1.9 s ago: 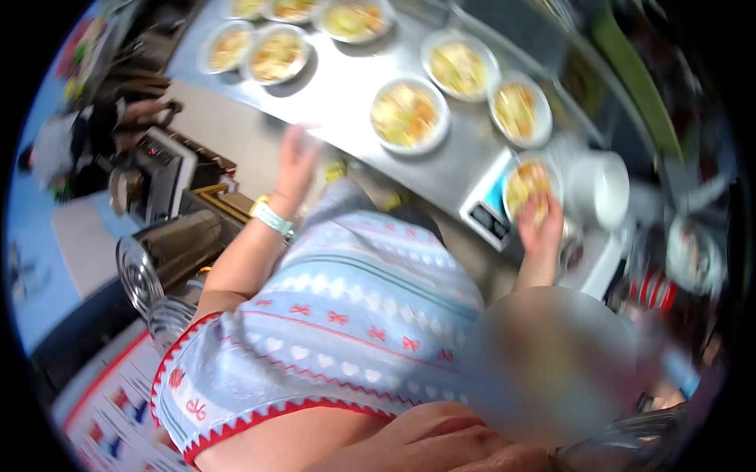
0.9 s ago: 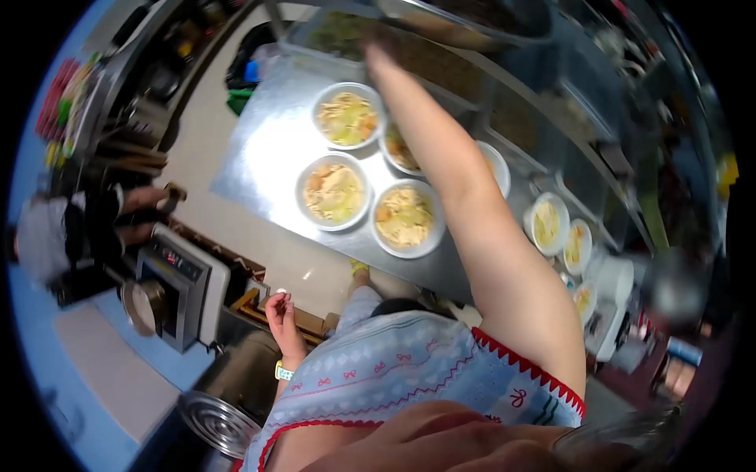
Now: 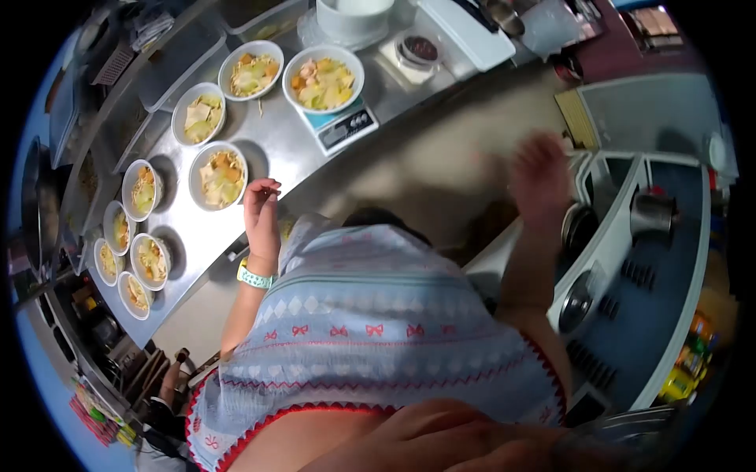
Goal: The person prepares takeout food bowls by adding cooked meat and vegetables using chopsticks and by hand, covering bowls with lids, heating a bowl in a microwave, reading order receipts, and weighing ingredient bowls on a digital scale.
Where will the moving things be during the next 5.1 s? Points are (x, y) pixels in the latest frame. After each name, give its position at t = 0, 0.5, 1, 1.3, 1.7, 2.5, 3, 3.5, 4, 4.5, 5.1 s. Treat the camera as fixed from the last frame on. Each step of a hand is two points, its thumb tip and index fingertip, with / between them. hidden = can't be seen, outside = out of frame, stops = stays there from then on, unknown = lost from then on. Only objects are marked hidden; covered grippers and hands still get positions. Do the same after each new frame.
left hand: (269, 196)/(266, 182) (170, 300)/(457, 465) (472, 17)/(475, 8) outside outside outside (484, 83)/(488, 81) (333, 261)/(335, 259) (263, 252)/(261, 251) (175, 265)/(171, 277) (144, 324)/(138, 323)
right hand: (559, 146)/(552, 152) (477, 150)/(474, 144) (529, 129)/(526, 127) (535, 121)/(530, 117) (534, 123)/(530, 123) (539, 119)/(537, 118) (518, 59)/(511, 65) (381, 127)/(364, 122) (383, 119)/(377, 117) (162, 133)/(158, 138) (42, 212)/(33, 201)

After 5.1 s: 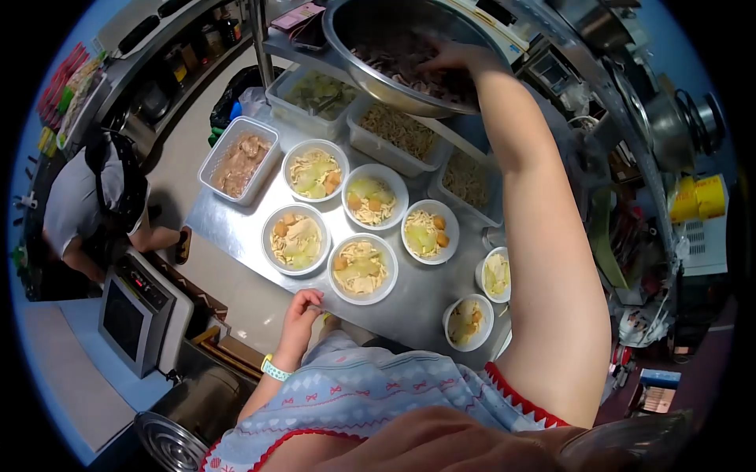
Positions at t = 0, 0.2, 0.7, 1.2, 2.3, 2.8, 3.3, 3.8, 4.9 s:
handful of sliced cooked meat: (435, 67) (436, 66) (465, 48) hidden (547, 356) stops
left hand: (320, 311)/(318, 304) (310, 304)/(308, 297) (318, 291)/(317, 285) (353, 311)/(356, 303) (477, 389)/(482, 384) stops
right hand: (419, 68)/(422, 37) (421, 71)/(418, 46) (462, 32)/(460, 29) (583, 166)/(576, 157) (557, 364)/(560, 356) (546, 370)/(549, 365) (541, 365)/(545, 362) (547, 362)/(549, 360) (544, 358)/(546, 353)

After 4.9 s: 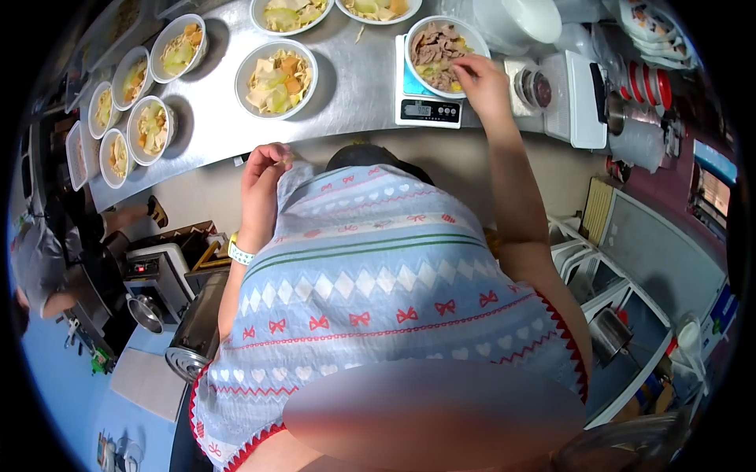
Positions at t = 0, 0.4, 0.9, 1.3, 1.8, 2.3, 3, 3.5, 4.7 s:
handful of sliced cooked meat: (441, 52) (441, 52) (441, 52) (441, 52) (438, 53) (449, 53) (479, 49) (462, 56) (453, 57)
left hand: (281, 166)/(280, 157) (278, 169)/(276, 161) (277, 170)/(275, 164) (281, 169)/(280, 162) (331, 133)/(337, 125) (433, 68)/(424, 58) (464, 48)/(456, 46) (442, 45)/(435, 39) (441, 63)/(433, 51)
right hand: (459, 65)/(462, 57) (467, 63)/(466, 57) (460, 69)/(459, 64) (458, 58)/(458, 47) (452, 56)/(459, 46) (483, 51)/(484, 50) (498, 48)/(493, 45) (518, 47)/(513, 42) (487, 54)/(485, 40)

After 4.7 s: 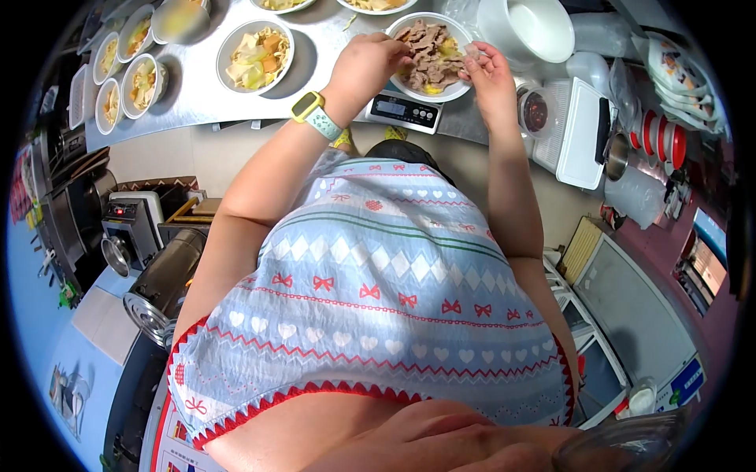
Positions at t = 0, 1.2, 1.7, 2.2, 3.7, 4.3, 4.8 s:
white takeout bowl of food: (430, 57) (430, 57) (430, 57) (427, 56) (372, 140) (330, 245) (315, 246)
handful of sliced cooked meat: (428, 57) (447, 61) (427, 57) (427, 57) (372, 166) (329, 256) (316, 258)
left hand: (410, 61)/(406, 47) (449, 54)/(443, 43) (401, 40)/(411, 21) (387, 62)/(396, 43) (368, 206)/(369, 203) (346, 262)/(345, 262) (333, 264)/(332, 262)
right hand: (468, 59)/(472, 44) (470, 54)/(466, 35) (484, 52)/(481, 39) (436, 68)/(432, 52) (434, 129)/(437, 138) (307, 266)/(320, 266) (301, 276)/(307, 276)

